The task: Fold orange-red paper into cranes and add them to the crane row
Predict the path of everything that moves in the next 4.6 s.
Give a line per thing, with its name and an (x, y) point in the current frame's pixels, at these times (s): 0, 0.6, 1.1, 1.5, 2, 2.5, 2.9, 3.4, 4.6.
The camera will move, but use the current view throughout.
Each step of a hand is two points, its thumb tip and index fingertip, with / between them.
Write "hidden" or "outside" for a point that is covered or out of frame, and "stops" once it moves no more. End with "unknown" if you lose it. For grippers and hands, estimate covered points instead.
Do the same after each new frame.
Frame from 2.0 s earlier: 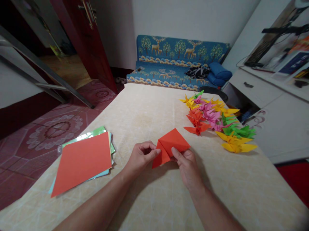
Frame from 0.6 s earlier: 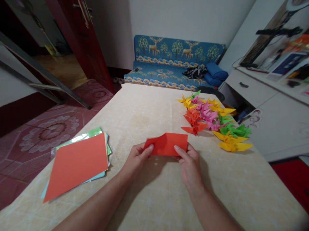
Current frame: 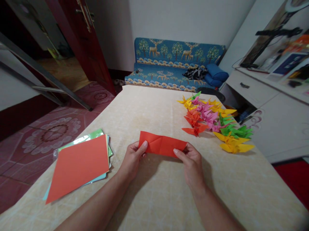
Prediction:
orange-red folded origami paper: (162, 145) (158, 151) (158, 152) (156, 151) (153, 148) (153, 148) (153, 148) stops
left hand: (148, 142)/(150, 149) (145, 145)/(144, 136) (148, 165)/(161, 158) (147, 162)/(158, 154) (148, 161)/(157, 155) (149, 162)/(156, 161) (149, 162)/(154, 162) (149, 161)/(155, 161) (159, 158)/(163, 158)
right hand: (175, 149)/(176, 145) (173, 156)/(169, 153) (175, 162)/(167, 157) (174, 158)/(164, 156) (166, 157)/(163, 157) (165, 147)/(163, 149) (164, 145)/(163, 146) stops

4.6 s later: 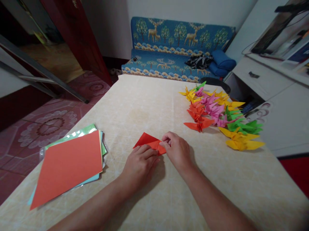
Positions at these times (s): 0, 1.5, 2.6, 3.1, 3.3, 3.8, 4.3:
orange-red folded origami paper: (150, 143) (148, 146) (156, 145) (158, 158) (158, 159) (155, 157) (154, 155)
left hand: (159, 158)/(163, 156) (151, 170)/(158, 159) (147, 146)/(144, 138) (148, 160)/(156, 159) (151, 167)/(161, 162) (144, 164)/(157, 160) (142, 166)/(156, 160)
right hand: (163, 142)/(164, 142) (161, 139)/(164, 125) (177, 140)/(168, 131) (173, 161)/(165, 159) (176, 167)/(164, 159) (160, 178)/(154, 166) (162, 172)/(154, 169)

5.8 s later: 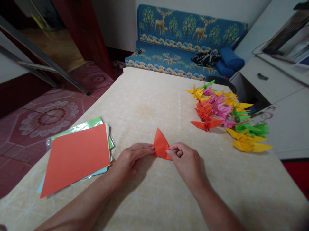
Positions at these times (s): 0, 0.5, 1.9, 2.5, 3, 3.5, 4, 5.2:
orange-red folded origami paper: (161, 146) (161, 145) (161, 145) (161, 143) (165, 147) (165, 145) (173, 138) (167, 156)
left hand: (137, 158)/(157, 152) (143, 159)/(161, 154) (158, 151)/(157, 155) (160, 156)/(169, 154) (158, 160)/(167, 155) (156, 153)/(164, 148) (170, 140)/(168, 139) unknown
right hand: (170, 150)/(170, 151) (171, 147)/(170, 150) (172, 146)/(170, 149) (170, 148)/(171, 149) (183, 156)/(181, 159) (187, 156)/(185, 151) (171, 149)/(172, 149) (176, 154)/(178, 158)

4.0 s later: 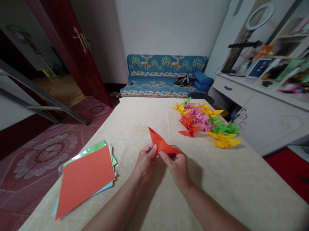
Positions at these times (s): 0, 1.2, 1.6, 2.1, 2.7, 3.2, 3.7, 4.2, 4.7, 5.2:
orange-red folded origami paper: (161, 144) (158, 159) (165, 148) (163, 151) (167, 152) (166, 155) (179, 151) (167, 163) (166, 159) (168, 163)
right hand: (161, 153)/(162, 153) (165, 156)/(167, 159) (170, 152)/(171, 155) (175, 148)/(175, 154) (165, 154)/(165, 156) (169, 152)/(168, 162) (176, 149)/(174, 157) (167, 162)/(162, 159) (174, 152)/(167, 148) (174, 151)/(170, 151)

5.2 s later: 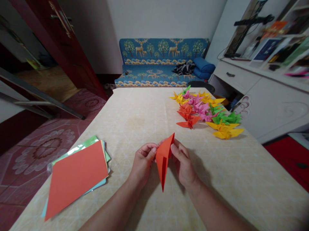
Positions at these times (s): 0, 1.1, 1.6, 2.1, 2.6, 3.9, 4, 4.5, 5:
orange-red folded origami paper: (164, 158) (162, 158) (161, 156) (160, 155) (155, 154) (160, 145) (160, 145) (158, 149) (159, 159)
left hand: (159, 148)/(158, 148) (161, 150)/(160, 150) (159, 148)/(158, 148) (158, 147)/(157, 147) (160, 153)/(159, 151) (156, 149)/(161, 147) (156, 148)/(162, 148) (160, 153)/(159, 146) (161, 158)/(161, 149)
right hand: (171, 146)/(166, 145) (169, 146)/(165, 147) (166, 150)/(164, 143) (165, 150)/(162, 142) (167, 148)/(160, 147) (169, 146)/(168, 151) (169, 147)/(168, 153) (168, 149)/(165, 152) (165, 153)/(161, 150)

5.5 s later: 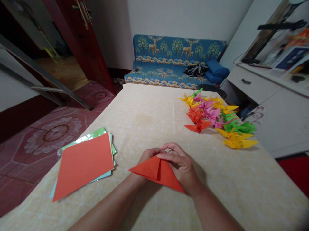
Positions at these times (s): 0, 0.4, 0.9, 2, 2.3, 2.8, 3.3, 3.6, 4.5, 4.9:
orange-red folded origami paper: (159, 172) (167, 148) (170, 150) (175, 147) (176, 148) (176, 148) (175, 148) (169, 147) (159, 159) (169, 160)
left hand: (169, 160)/(170, 159) (157, 143)/(159, 142) (163, 158)/(167, 147) (174, 172)/(171, 147) (173, 171)/(173, 152) (172, 164)/(171, 152) (170, 161)/(170, 151) (167, 154)/(163, 142) (155, 153)/(158, 147) (167, 155)/(169, 152)
right hand: (163, 163)/(158, 157) (173, 149)/(171, 156) (176, 148)/(174, 147) (178, 147)/(178, 143) (177, 147)/(178, 144) (179, 146)/(179, 143) (180, 146)/(180, 142) (178, 146)/(175, 142) (162, 159)/(161, 149) (172, 153)/(169, 156)

